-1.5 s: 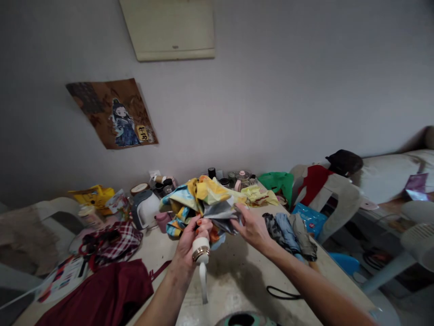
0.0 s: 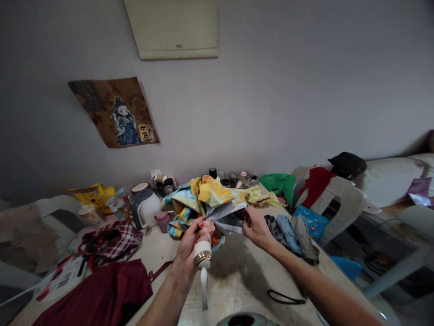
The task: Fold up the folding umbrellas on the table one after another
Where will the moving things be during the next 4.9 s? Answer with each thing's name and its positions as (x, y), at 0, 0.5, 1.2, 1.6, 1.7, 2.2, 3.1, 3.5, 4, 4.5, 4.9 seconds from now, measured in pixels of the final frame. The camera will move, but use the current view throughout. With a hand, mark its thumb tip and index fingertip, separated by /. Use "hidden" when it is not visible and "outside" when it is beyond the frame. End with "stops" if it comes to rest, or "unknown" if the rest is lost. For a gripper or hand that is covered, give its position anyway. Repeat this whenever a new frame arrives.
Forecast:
yellow, blue and green patterned folding umbrella: (205, 212) (204, 211) (218, 208) (207, 210) (206, 209) (211, 218) (204, 222) (197, 216) (200, 219) stops
left hand: (202, 219)/(198, 226) (201, 219)/(196, 226) (209, 221)/(207, 228) (204, 225)/(215, 222) (204, 225)/(217, 221) (212, 234)/(215, 236) (198, 229)/(195, 236) (192, 218)/(190, 223) (200, 221)/(196, 225) stops
right hand: (246, 219)/(242, 215) (241, 219)/(237, 219) (230, 214)/(229, 216) (231, 224)/(226, 228) (231, 227)/(226, 230) (217, 256)/(210, 248) (254, 197)/(251, 194) (242, 229)/(240, 232) (239, 228)/(233, 228) (233, 234)/(236, 233) (241, 225)/(237, 224)

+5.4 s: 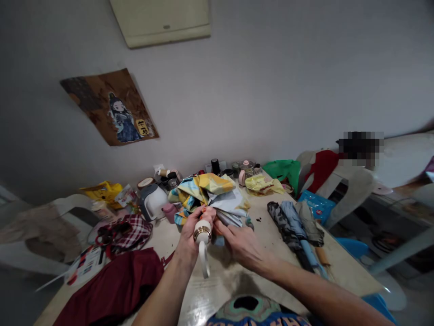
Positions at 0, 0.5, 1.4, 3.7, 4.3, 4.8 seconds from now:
yellow, blue and green patterned folding umbrella: (207, 204) (200, 197) (207, 201) (237, 202) (238, 205) (242, 210)
left hand: (208, 206)/(202, 210) (199, 200)/(195, 204) (206, 202)/(201, 206) (248, 254)/(246, 231) (208, 231)/(195, 213) (201, 230)/(214, 219)
right hand: (228, 233)/(218, 220) (222, 229)/(210, 217) (218, 230)/(212, 223) (238, 219)/(244, 227) (251, 234)/(248, 236) (244, 237)/(251, 240)

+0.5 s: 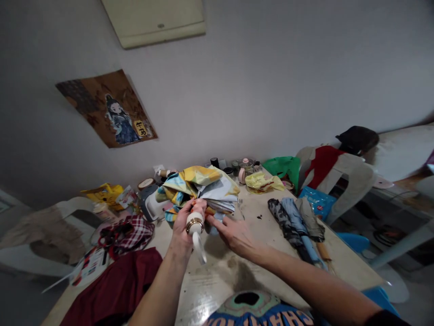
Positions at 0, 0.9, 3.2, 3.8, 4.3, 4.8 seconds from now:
yellow, blue and green patterned folding umbrella: (199, 197) (206, 201) (236, 200) (236, 204) (241, 208) (234, 204)
left hand: (198, 200)/(194, 204) (205, 202)/(200, 206) (248, 251)/(246, 229) (207, 230)/(193, 213) (200, 230)/(213, 218) (171, 202)/(173, 199)
right hand: (222, 228)/(210, 216) (218, 229)/(211, 223) (237, 217)/(244, 225) (250, 232)/(248, 234) (244, 235)/(252, 238) (238, 223)/(246, 226)

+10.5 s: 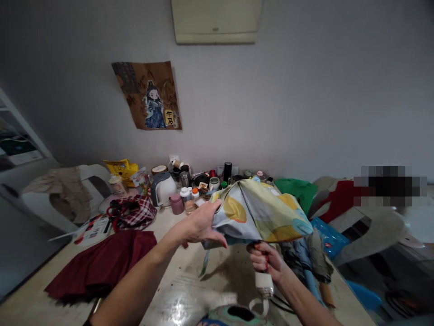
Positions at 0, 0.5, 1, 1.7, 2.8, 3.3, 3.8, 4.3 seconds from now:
yellow, blue and green patterned folding umbrella: (258, 219) (257, 221) (255, 222) (254, 220) (263, 217) (265, 218) (250, 228) hidden
left hand: (227, 240)/(227, 216) (229, 234)/(219, 244) (228, 232)/(221, 242) (210, 200)/(204, 192) (216, 229)/(213, 227) (211, 214)/(207, 217) unknown
right hand: (258, 247)/(263, 254) (257, 248)/(261, 256) (256, 248)/(260, 258) (258, 248)/(262, 256) (261, 237)/(266, 247) (265, 239)/(268, 249) (260, 265)/(260, 269) unknown

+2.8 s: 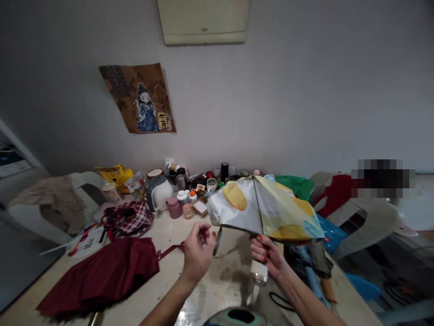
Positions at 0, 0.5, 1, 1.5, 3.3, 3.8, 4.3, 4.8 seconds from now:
yellow, blue and green patterned folding umbrella: (260, 217) (262, 219) (248, 230) hidden hidden (263, 231) (277, 225) (272, 229)
left hand: (214, 233)/(210, 231) (208, 219)/(204, 222) unknown
right hand: (259, 238)/(265, 248) (264, 240)/(268, 250) (260, 268)/(261, 271) unknown

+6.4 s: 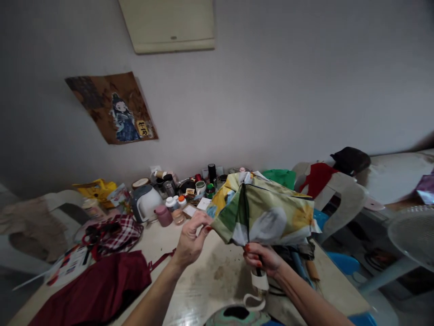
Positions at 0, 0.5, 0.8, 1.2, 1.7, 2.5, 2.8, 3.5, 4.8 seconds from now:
yellow, blue and green patterned folding umbrella: (258, 216) (255, 211) (256, 210) (257, 207) (256, 210) (254, 210) (253, 210) (252, 207) (256, 209)
left hand: (211, 224)/(213, 231) (189, 213)/(185, 210) (224, 228)/(219, 226) (211, 222)/(213, 226) (225, 218)/(225, 226) (218, 227)/(213, 221) (208, 223)/(206, 222) (209, 222)/(206, 211) (210, 221)/(211, 211)
right hand: (248, 249)/(257, 256) (248, 240)/(259, 252) (246, 235)/(257, 248) (250, 228)/(259, 240) (247, 234)/(257, 246) stops

